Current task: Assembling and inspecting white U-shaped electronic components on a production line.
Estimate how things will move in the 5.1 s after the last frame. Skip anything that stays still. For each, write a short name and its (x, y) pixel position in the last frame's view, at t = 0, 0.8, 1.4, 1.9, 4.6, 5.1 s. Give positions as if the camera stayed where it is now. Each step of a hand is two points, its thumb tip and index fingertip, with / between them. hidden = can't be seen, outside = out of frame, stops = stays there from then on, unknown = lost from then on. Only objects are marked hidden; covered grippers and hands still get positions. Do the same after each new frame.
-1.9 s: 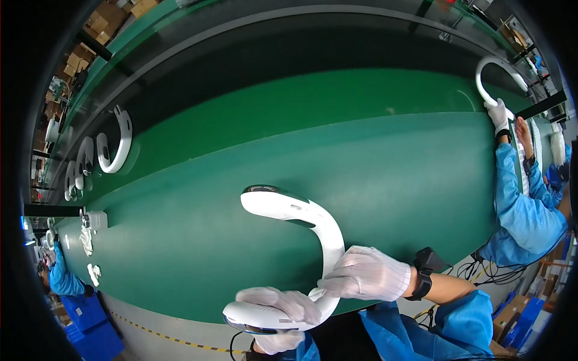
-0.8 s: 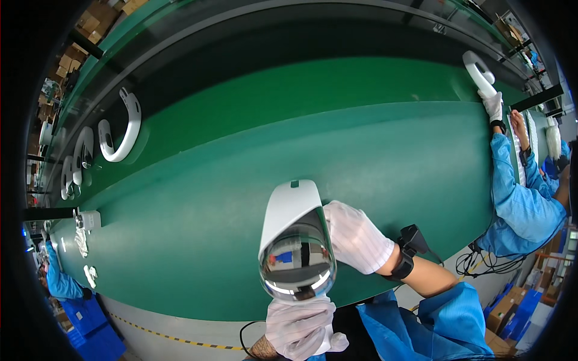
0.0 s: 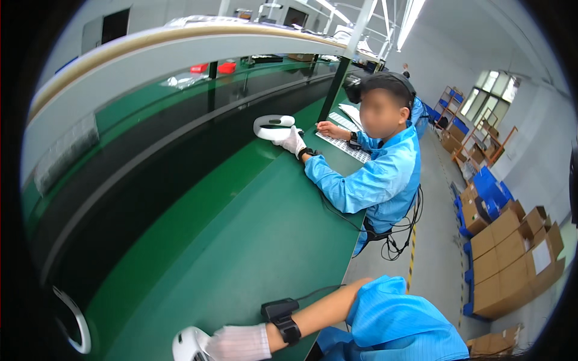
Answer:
white U-shaped neck fan: (191, 345) (204, 346) outside outside outside hidden
left hand: outside/(202, 356) outside outside outside outside unknown
right hand: (228, 360)/(227, 357) outside outside outside outside unknown

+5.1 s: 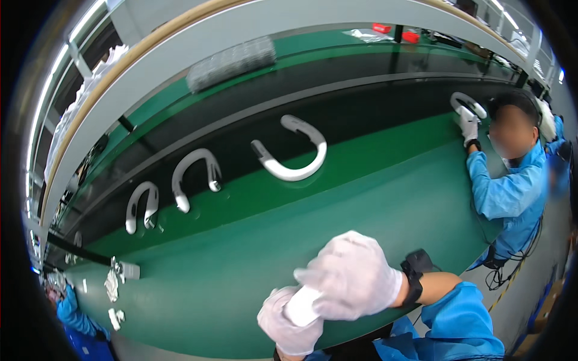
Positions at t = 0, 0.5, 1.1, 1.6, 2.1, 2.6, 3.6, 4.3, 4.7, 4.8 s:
white U-shaped neck fan: (304, 305) (288, 292) (254, 308) (221, 303) (285, 339) (224, 326) (105, 248) (120, 210) (115, 213) (115, 213)
white U-shaped neck fan: (309, 170) (309, 170) (309, 170) hidden hidden hidden (343, 154) (351, 199) (197, 304) (177, 290)
left hand: (317, 298)/(291, 293) (280, 310)/(254, 308) (235, 315)/(221, 315) (237, 331)/(228, 326) outside/(249, 358) outside/(248, 357) (98, 244)/(95, 240) (113, 224)/(111, 214) (160, 316)/(151, 275) (181, 343)/(168, 296)
right hand: (317, 292)/(307, 272) (316, 241)/(299, 248) (284, 266)/(279, 273) (227, 329)/(236, 325) (271, 311)/(276, 309) (273, 360)/(281, 357) (342, 170)/(334, 156) (356, 191)/(360, 168) (163, 267)/(170, 267) (166, 274)/(158, 269)

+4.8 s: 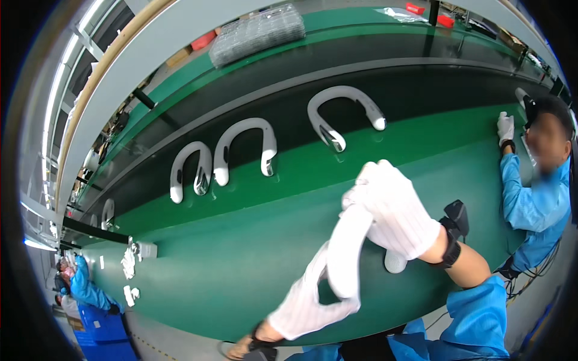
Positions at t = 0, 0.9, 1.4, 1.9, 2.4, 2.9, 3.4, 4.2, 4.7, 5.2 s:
white U-shaped neck fan: (352, 230) (308, 222) (281, 228) (265, 256) (258, 247) (258, 258) (228, 262) (216, 268) (188, 267) (176, 265)
small white wiping cloth: hidden hidden (268, 212) (270, 224) (273, 234) (275, 244) (240, 246) (213, 261) (179, 268) (155, 297)
left hand: (351, 302)/(332, 241) (291, 277)/(267, 249) (277, 278)/(257, 250) (287, 286)/(260, 260) (273, 290)/(248, 260) (241, 305)/(223, 274) (228, 302)/(226, 274) (225, 296)/(223, 280) (198, 305)/(188, 288) (186, 299)/(167, 275)
right hand: (365, 205)/(358, 198) (348, 291)/(328, 280) (290, 229)/(270, 217) (275, 242)/(274, 238) (266, 239)/(259, 231) (290, 250)/(279, 236) (242, 265)/(235, 252) (221, 271)/(212, 260) (187, 274)/(173, 262) (162, 299)/(153, 288)

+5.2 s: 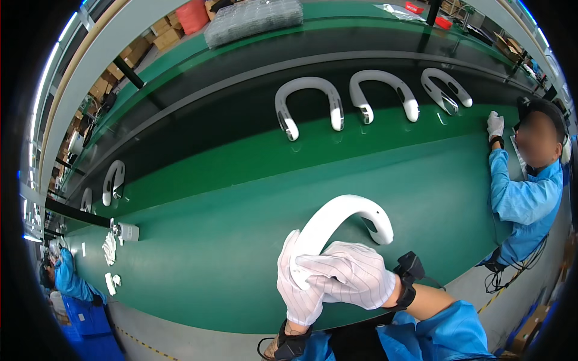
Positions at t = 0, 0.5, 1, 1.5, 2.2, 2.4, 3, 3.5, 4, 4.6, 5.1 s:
white U-shaped neck fan: (339, 208) (320, 229) (310, 246) (286, 243) (326, 275) (323, 275) (309, 276) (297, 278) (288, 290) (266, 238) (286, 276)
small white wiping cloth: (301, 273) (302, 267) (279, 305) (273, 268) (306, 249) (308, 251) (260, 227) (239, 228) (211, 256) (216, 286) (206, 243)
left hand: (327, 266)/(292, 237) (313, 276)/(289, 258) (295, 291)/(276, 277) (276, 289)/(256, 276) (307, 309)/(310, 294) (311, 305)/(311, 283) (296, 296)/(294, 285) (286, 298)/(281, 288) (278, 300)/(276, 291) (285, 307)/(285, 303) (283, 299)/(278, 294)
right hand: (313, 271)/(305, 254) (311, 271)/(302, 252) (301, 298)/(289, 286) (278, 274)/(271, 270) (312, 254)/(311, 244) (311, 257)/(312, 247) (266, 234)/(266, 227) (241, 228)/(245, 222) (218, 258)/(216, 257) (215, 284)/(219, 279) (207, 243)/(208, 239)

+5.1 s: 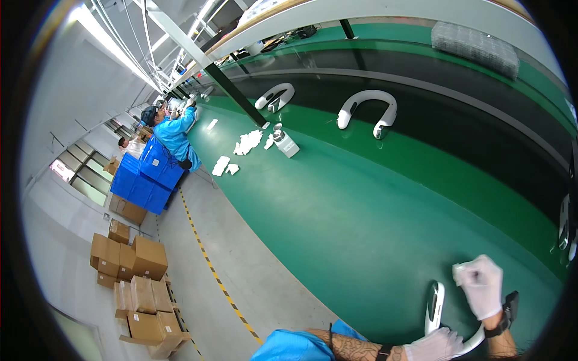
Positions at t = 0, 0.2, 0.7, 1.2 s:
white U-shaped neck fan: (473, 341) (483, 336) (515, 297) (466, 330)
small white wiping cloth: (459, 273) (519, 298) hidden hidden
left hand: (453, 357)/(450, 350) (453, 355)/(453, 348) (497, 334)/(504, 321) (434, 345)/(436, 340)
right hand: (461, 274)/(466, 273) (535, 274)/(532, 269) (533, 286)/(545, 269) (506, 270)/(503, 283)

